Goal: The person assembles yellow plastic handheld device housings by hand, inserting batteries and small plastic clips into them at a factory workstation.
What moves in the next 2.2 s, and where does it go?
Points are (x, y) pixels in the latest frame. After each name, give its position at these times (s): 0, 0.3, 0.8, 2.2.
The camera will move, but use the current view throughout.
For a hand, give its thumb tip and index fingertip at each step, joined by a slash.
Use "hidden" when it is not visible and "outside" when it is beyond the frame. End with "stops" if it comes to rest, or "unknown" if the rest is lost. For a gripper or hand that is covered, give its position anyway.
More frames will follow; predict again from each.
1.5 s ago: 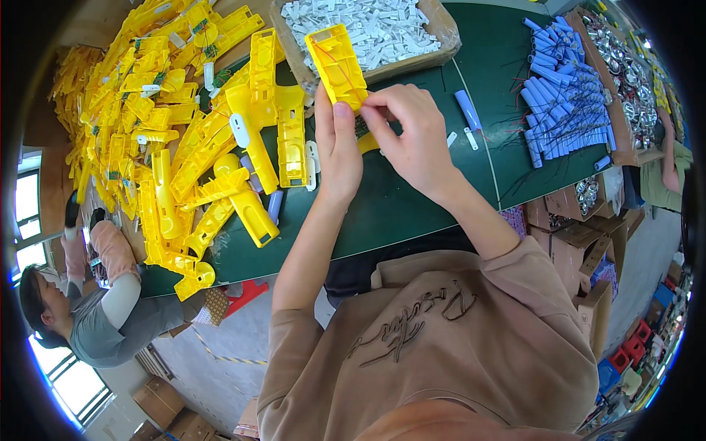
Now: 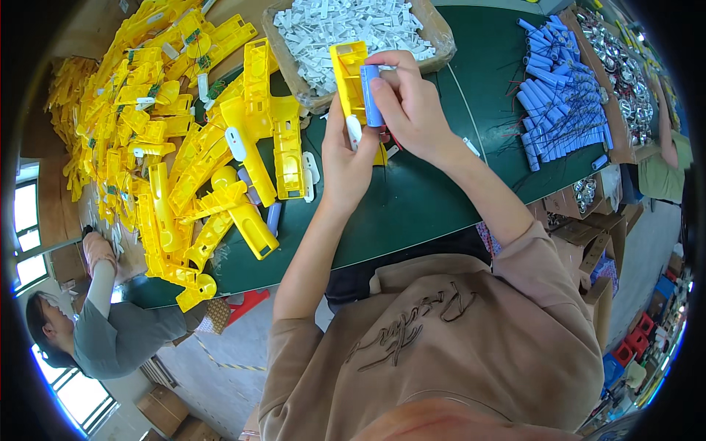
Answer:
blue battery with wires: (372, 96) (362, 94) (352, 90) (351, 90)
right hand: (377, 84)/(375, 65) (362, 84)/(362, 80) (348, 86)/(360, 91) (352, 50)/(352, 44)

